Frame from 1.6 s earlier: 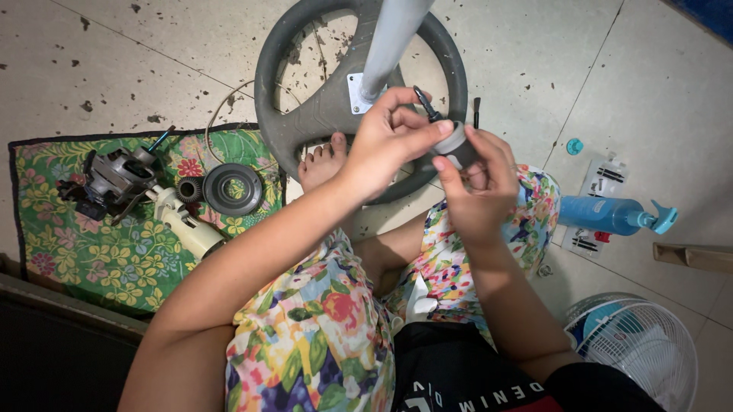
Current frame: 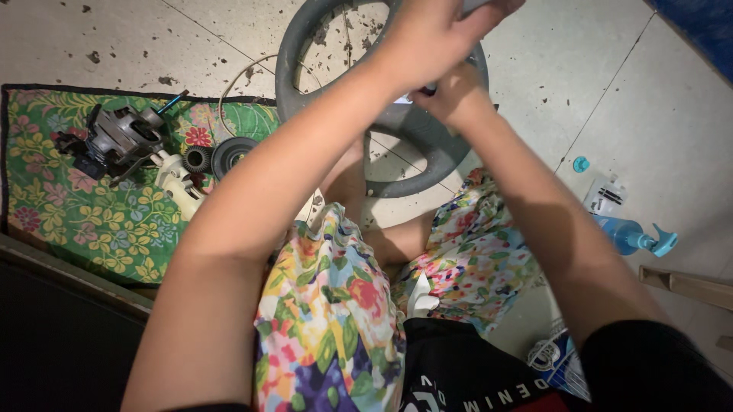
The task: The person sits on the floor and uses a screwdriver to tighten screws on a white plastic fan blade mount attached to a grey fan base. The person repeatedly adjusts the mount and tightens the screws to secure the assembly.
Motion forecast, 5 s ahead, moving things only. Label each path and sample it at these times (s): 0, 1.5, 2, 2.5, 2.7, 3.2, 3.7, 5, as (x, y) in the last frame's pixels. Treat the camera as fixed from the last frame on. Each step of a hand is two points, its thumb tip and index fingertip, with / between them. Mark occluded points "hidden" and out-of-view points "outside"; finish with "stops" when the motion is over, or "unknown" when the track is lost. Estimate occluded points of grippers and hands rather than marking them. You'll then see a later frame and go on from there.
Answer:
stubby grey and black screwdriver: (428, 89) (437, 88) (446, 91) hidden hidden hidden (441, 107) (493, 153)
right hand: (415, 94)/(424, 68) (442, 114)/(422, 101) (439, 61)/(445, 81) (455, 104)/(432, 96) (446, 119)/(420, 109) (426, 88)/(439, 74) (437, 124)/(428, 98) (495, 152)/(498, 140)

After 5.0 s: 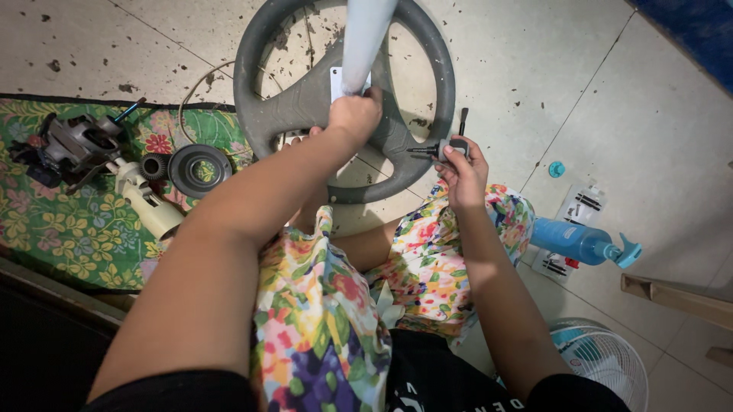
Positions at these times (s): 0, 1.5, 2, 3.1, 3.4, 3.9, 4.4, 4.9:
stubby grey and black screwdriver: (449, 150) (451, 152) (442, 145) (443, 133) (443, 136) (443, 138) (439, 145) (437, 146)
left hand: (367, 107)/(365, 95) (360, 114)/(368, 89) (362, 114)/(364, 108) (373, 115)/(372, 102) (371, 115)/(375, 102) (366, 114)/(372, 93) (371, 111)/(374, 96) (374, 116)/(371, 113)
right hand: (450, 148)/(454, 138) (453, 148)/(457, 139) (443, 146)/(449, 132) (442, 136)/(448, 121) (442, 138)/(448, 123) (443, 139)/(448, 125) (440, 140)/(443, 128) (437, 141)/(440, 130)

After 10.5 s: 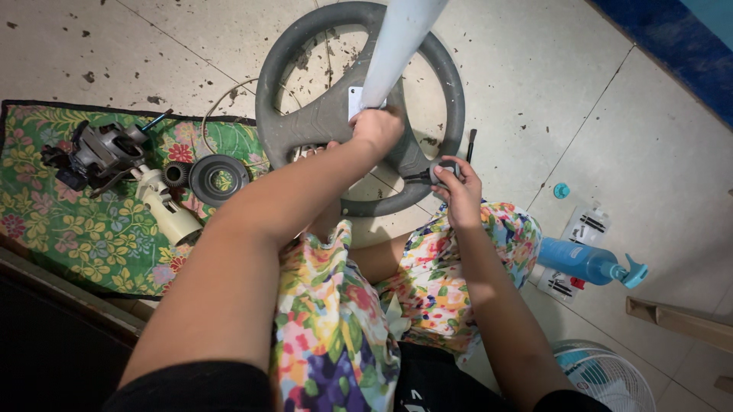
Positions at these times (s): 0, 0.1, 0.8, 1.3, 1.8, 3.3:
stubby grey and black screwdriver: (440, 173) (439, 173) (447, 171) (447, 195) (457, 209) (454, 221)
small metal screw: hidden hidden (387, 138) (395, 159) (423, 199) hidden
left hand: (382, 129)/(384, 117) (381, 129)/(384, 114) (393, 148)/(390, 149) (387, 163)/(391, 163) (401, 187)/(398, 202) (348, 232)/(344, 236)
right hand: (440, 168)/(443, 158) (439, 169)/(443, 158) (453, 168)/(453, 156) (446, 166)/(443, 160) (434, 201)/(437, 199) (459, 210)/(456, 197)

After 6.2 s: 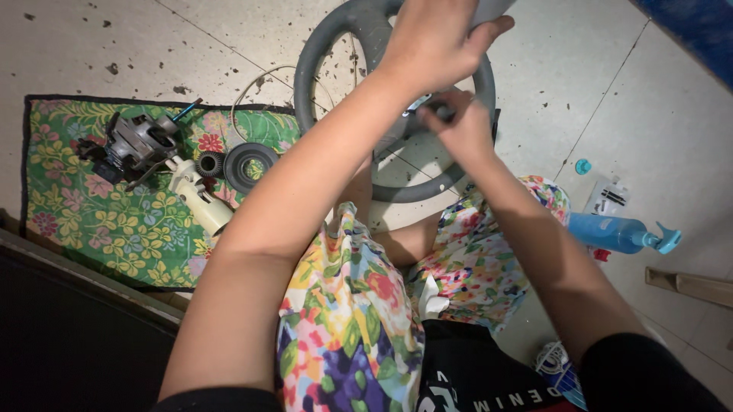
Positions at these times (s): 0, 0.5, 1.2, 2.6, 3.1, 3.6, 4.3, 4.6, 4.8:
stubby grey and black screwdriver: (440, 111) (429, 105) hidden hidden (429, 86) (443, 95) (440, 102) (436, 99) (429, 100)
right hand: (422, 113)/(436, 102) (408, 110)/(422, 89) (445, 125)/(411, 115) (414, 125)/(384, 111) (420, 99)/(429, 79) (425, 102)/(434, 83) (428, 110)/(445, 111) (428, 85)/(444, 107) (423, 117)/(432, 104)

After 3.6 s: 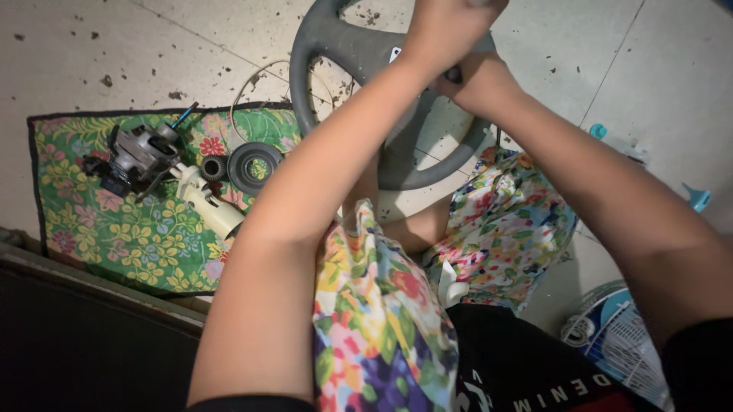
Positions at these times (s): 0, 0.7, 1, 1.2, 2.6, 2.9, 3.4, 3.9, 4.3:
stubby grey and black screwdriver: (452, 76) (449, 83) (444, 80) (437, 83) hidden (438, 91) (439, 90) stops
left hand: outside (486, 17)/(479, 4) (486, 17)/(476, 6) (485, 16)/(476, 7) (483, 15)/(475, 2) (485, 15)/(477, 5) (487, 11)/(478, 3) (484, 13)/(476, 7) (482, 14)/(473, 10)
right hand: (434, 86)/(441, 64) (438, 93)/(454, 91) (435, 67)/(453, 87) (432, 100)/(440, 86) (446, 105)/(435, 98) (427, 74)/(447, 98) (450, 106)/(439, 105) (434, 70)/(449, 96) (453, 102)/(435, 101)

